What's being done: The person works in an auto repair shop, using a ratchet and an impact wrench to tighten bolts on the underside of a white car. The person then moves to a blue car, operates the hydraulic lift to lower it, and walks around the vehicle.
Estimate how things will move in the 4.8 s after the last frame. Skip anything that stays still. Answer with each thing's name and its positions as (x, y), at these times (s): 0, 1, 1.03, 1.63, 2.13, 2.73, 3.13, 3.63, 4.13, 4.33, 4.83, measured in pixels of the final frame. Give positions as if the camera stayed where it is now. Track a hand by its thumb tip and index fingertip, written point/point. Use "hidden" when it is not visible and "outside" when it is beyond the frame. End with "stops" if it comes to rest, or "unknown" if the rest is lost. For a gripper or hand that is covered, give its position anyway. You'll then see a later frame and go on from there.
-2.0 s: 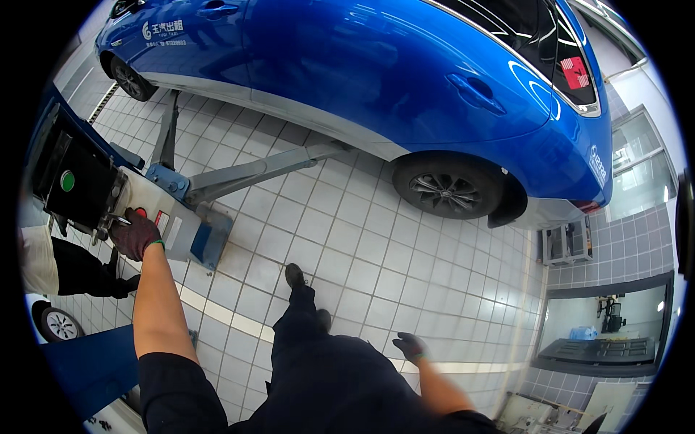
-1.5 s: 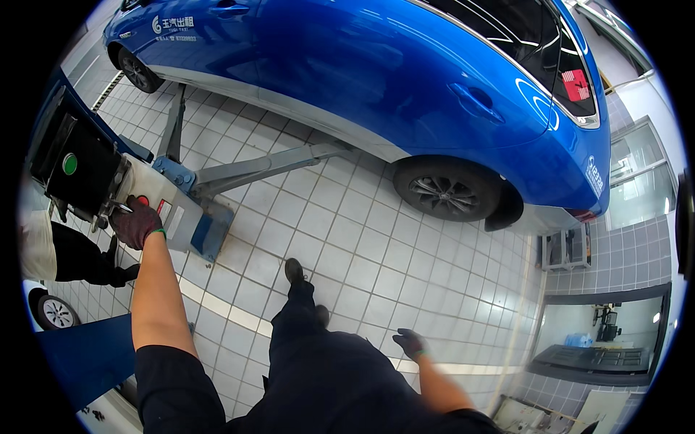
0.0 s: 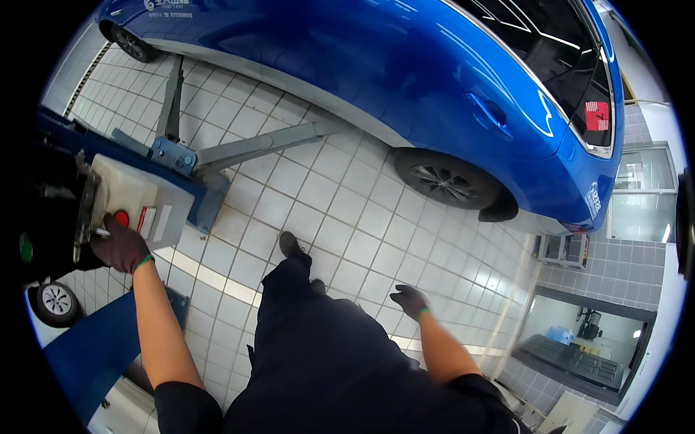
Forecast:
left hand: (110, 210)/(99, 228) (108, 225)/(101, 247) (108, 228)/(102, 249) (105, 243)/(102, 262) (102, 244)/(102, 269) (101, 245)/(102, 270) (103, 244)/(100, 263) (103, 241)/(99, 260) (110, 247)/(107, 268) (110, 247)/(109, 262) (114, 248)/(112, 268)
right hand: (392, 294)/(400, 286) (475, 141)/(486, 135) (479, 135)/(489, 129) (459, 132)/(469, 144) (455, 131)/(466, 144) (452, 135)/(465, 145) (451, 136)/(465, 144) (451, 140)/(466, 146) (455, 138)/(467, 142) (455, 135)/(467, 138) (448, 134)/(475, 132)

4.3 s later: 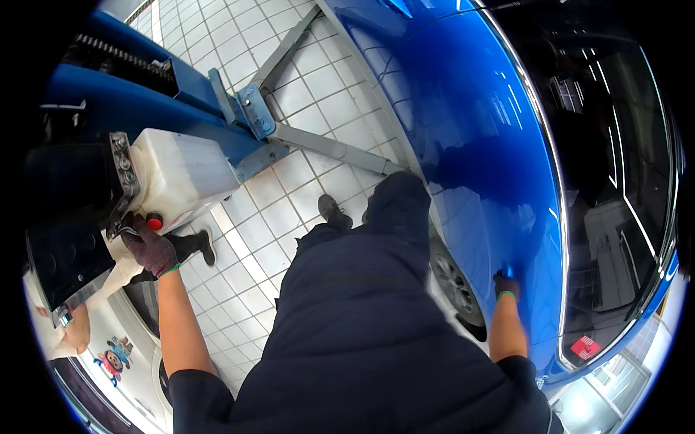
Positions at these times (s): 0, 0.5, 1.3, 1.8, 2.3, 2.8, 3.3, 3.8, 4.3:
metal lift lowering lever: (129, 231) (126, 231) (124, 226) (134, 253) hidden hidden hidden hidden (150, 249)
left hand: (136, 216)/(131, 216) (139, 220)/(132, 224) (141, 230)/(141, 228) (149, 264)/(144, 264) (191, 282)/(173, 282) (182, 261)/(165, 273) (193, 258)/(176, 283) (287, 195)/(306, 222) (359, 113)/(373, 123)
right hand: (494, 275)/(502, 282) (490, 270)/(511, 285) (407, 169)/(413, 158) (385, 78)/(389, 74) (328, 28)/(336, 29) outside outside (247, 7)/(244, 10) (137, 35)/(122, 45)

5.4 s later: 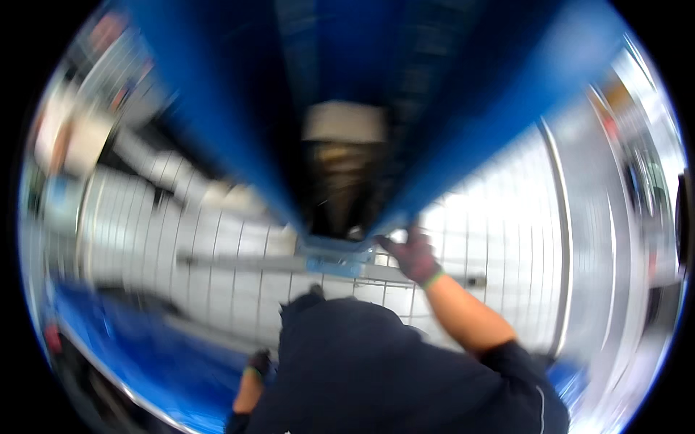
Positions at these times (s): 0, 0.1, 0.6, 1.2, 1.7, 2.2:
left hand: (266, 360)/(268, 352) (261, 339)/(262, 332) (316, 278)/(318, 275) (427, 222)/(422, 222) (579, 200)/(578, 201) (562, 229)/(559, 228)
right hand: (376, 240)/(402, 206) (375, 239)/(399, 197) (456, 315)/(456, 314) (519, 328)/(515, 333) (536, 322)/(526, 330) (591, 343)/(583, 349)

